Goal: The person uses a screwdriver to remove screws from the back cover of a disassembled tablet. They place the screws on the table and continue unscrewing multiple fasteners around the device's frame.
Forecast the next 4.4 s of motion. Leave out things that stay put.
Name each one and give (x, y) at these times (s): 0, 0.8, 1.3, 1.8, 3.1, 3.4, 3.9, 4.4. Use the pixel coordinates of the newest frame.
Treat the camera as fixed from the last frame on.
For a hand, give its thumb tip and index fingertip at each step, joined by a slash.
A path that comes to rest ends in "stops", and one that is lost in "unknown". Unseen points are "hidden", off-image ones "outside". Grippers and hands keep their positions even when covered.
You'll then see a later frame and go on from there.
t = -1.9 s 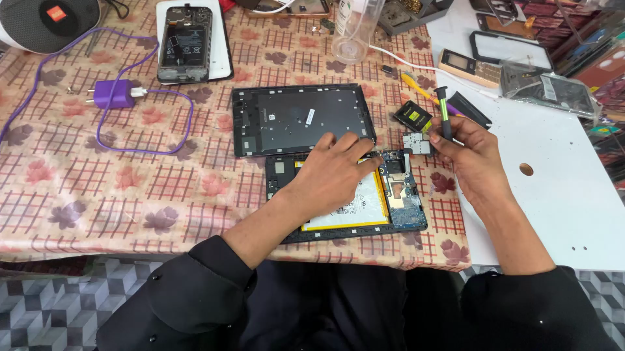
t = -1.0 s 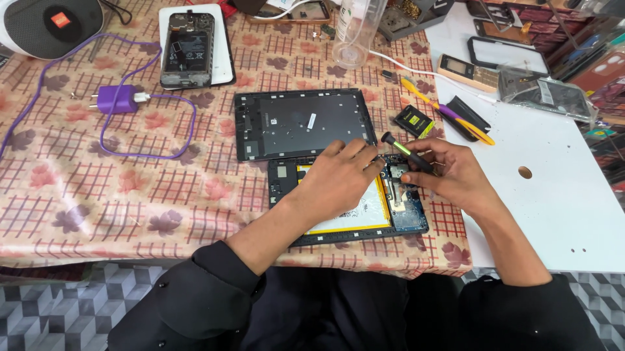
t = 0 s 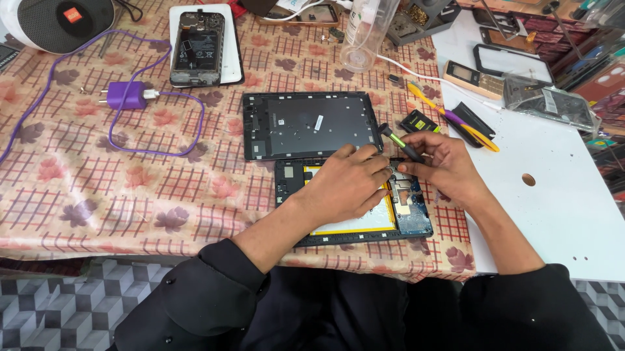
green and black screwdriver: (402, 144) (404, 149) (407, 161) (425, 159) (434, 125) (423, 107) (398, 83) (439, 140)
left hand: (381, 196)/(384, 174) (385, 208)/(387, 196) (387, 205)/(385, 193) (390, 202)/(391, 179) (385, 207)/(383, 182) (381, 215)/(382, 191) (387, 219)/(387, 187) (390, 218)/(387, 187)
right hand: (402, 169)/(398, 143) (402, 170)/(399, 147) (399, 171)/(392, 152) (408, 175)/(406, 153) (426, 142)/(420, 124) (417, 121)/(421, 81) (383, 103)/(421, 47) (430, 149)/(470, 109)

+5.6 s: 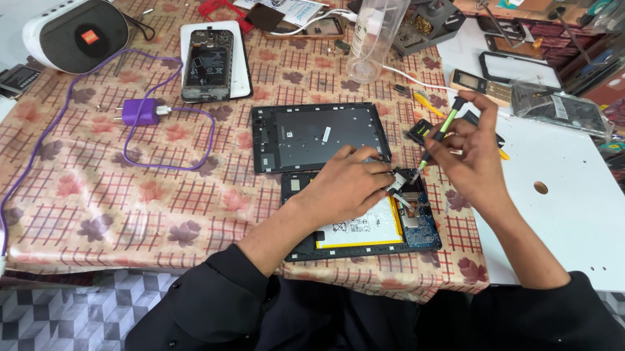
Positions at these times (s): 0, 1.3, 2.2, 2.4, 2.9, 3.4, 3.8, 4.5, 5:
green and black screwdriver: (438, 135) (431, 151) (424, 160) (422, 161) (420, 166) (418, 166) (425, 167) (442, 135) (455, 122)
dark gray tablet back cover: (319, 137) (319, 137) (319, 137) (319, 137) (319, 137) (319, 137) (319, 137) (321, 137) (347, 133)
small silver metal shield plate: (398, 182) (416, 181) (405, 181) stops
left hand: (382, 195)/(389, 184) (379, 196)/(384, 187) (388, 204)/(392, 189) (388, 204)/(391, 190) (383, 206)/(389, 193) (393, 214)/(390, 194) (398, 206)/(399, 186) (281, 137)/(272, 118) (297, 149)/(298, 117)
right hand: (432, 144)/(464, 97) (428, 173)/(416, 156) (417, 177)/(412, 162) (415, 179)/(415, 161) (415, 185)/(408, 169) (415, 186)/(408, 172) (419, 184)/(411, 174) (444, 159)/(445, 108) (436, 143)/(481, 84)

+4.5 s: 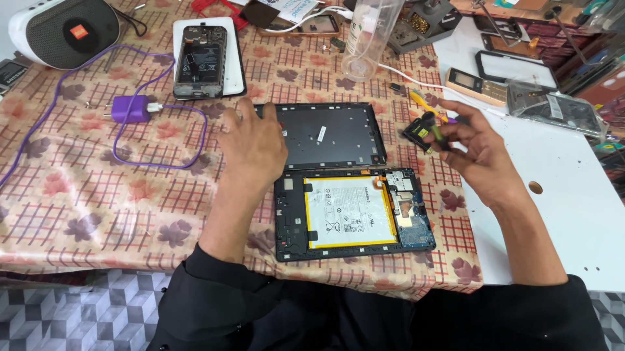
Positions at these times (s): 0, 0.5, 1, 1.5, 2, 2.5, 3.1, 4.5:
green and black screwdriver: (437, 135) (451, 121) (411, 108) (386, 117) (367, 114) (368, 115) (427, 113) (451, 133)
dark gray tablet back cover: (316, 136) (342, 132) stops
left hand: (276, 136)/(267, 116) (292, 148)/(294, 116) (282, 149)/(292, 126) (285, 145)/(296, 122) (310, 123)/(308, 117) (314, 124)/(312, 121) (330, 134)/(330, 129) (383, 213)/(394, 195)
right hand: (440, 159)/(441, 107) (432, 142)/(477, 84) (403, 116)/(437, 65) (381, 136)/(403, 83) (361, 133)/(387, 85) (362, 132)/(389, 85) (411, 127)/(461, 77) (442, 141)/(488, 99)

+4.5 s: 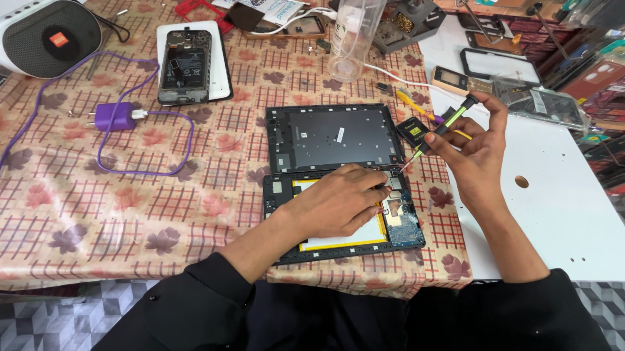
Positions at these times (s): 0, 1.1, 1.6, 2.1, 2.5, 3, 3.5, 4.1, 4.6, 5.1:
green and black screwdriver: (439, 130) (434, 141) (433, 142) (433, 142) (430, 145) (429, 159) (441, 157) (438, 156) (429, 155) (405, 140)
left hand: (375, 212)/(386, 194) (383, 218)/(388, 194) (382, 220)/(387, 195) (384, 220)/(388, 193) (382, 221)/(388, 193) (384, 221)/(391, 194) (366, 168)/(374, 154) (335, 143)/(346, 127) (293, 112)/(290, 96) (307, 126)/(306, 114)
right hand: (430, 138)/(474, 95) (424, 151)/(456, 104) (421, 154)/(454, 105) (420, 153)/(453, 105) (420, 159)/(453, 108) (425, 181)/(450, 140) (427, 165)/(475, 130) (427, 167)/(467, 132) (419, 169)/(450, 130) (411, 167)/(412, 115)

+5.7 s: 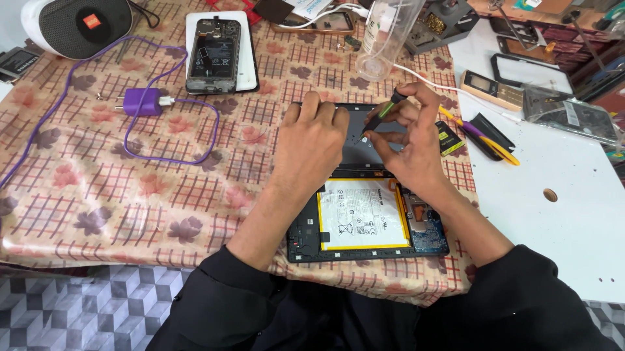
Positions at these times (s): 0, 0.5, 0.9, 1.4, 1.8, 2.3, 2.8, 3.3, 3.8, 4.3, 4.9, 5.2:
green and black screwdriver: (381, 114) (383, 112) (410, 110) (456, 128) (439, 135) (436, 137) (438, 138) (427, 144) (420, 140) (426, 141) stops
left hand: (330, 131)/(333, 125) (334, 136)/(337, 127) (352, 151)/(353, 147) (390, 208)/(394, 186) (376, 193)/(390, 185) (371, 201)/(390, 186) (375, 202)/(392, 186) (373, 202)/(391, 188) (373, 167)/(383, 147) (373, 167)/(383, 149) (381, 211)/(387, 205) (376, 213)/(393, 203)
right hand: (370, 135)/(401, 88) (372, 133)/(404, 88) (397, 129)/(444, 84) (436, 145)/(492, 102) (423, 151)/(474, 102) (420, 152)/(470, 104) (423, 152)/(472, 104) (415, 163)/(449, 120) (418, 145)/(446, 113) (411, 149)/(456, 117) (416, 148)/(458, 115) (412, 144)/(459, 113)

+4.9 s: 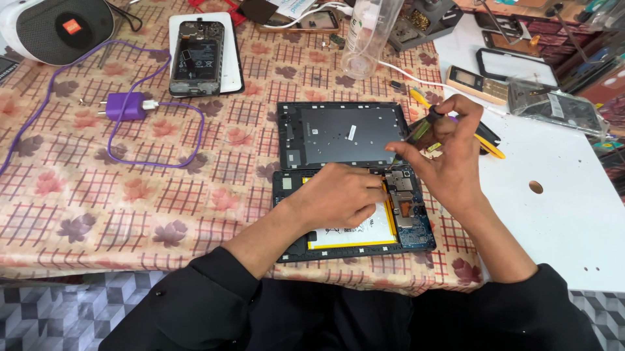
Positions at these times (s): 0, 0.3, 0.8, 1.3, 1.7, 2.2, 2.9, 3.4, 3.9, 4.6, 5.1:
green and black screwdriver: (415, 136) (416, 136) (411, 133) (430, 165) (268, 340) (395, 207) outside (624, 57) (420, 121) (415, 132) (432, 115)
left hand: (372, 208)/(378, 202) (368, 211)/(384, 199) (367, 214)/(384, 200) (360, 124)/(365, 114) (362, 46)/(365, 37) (502, 261)/(486, 266) outside/(533, 349) outside (359, 177)/(361, 176) (320, 136)/(313, 111) (319, 136)/(306, 109)
right hand: (405, 144)/(445, 110) (400, 140)/(445, 108) (398, 147)/(430, 104) (420, 169)/(429, 154) (270, 315)/(258, 296) (309, 316)/(302, 306) outside outside (413, 113)/(403, 99) (409, 136)/(405, 132) (420, 119)/(418, 123)

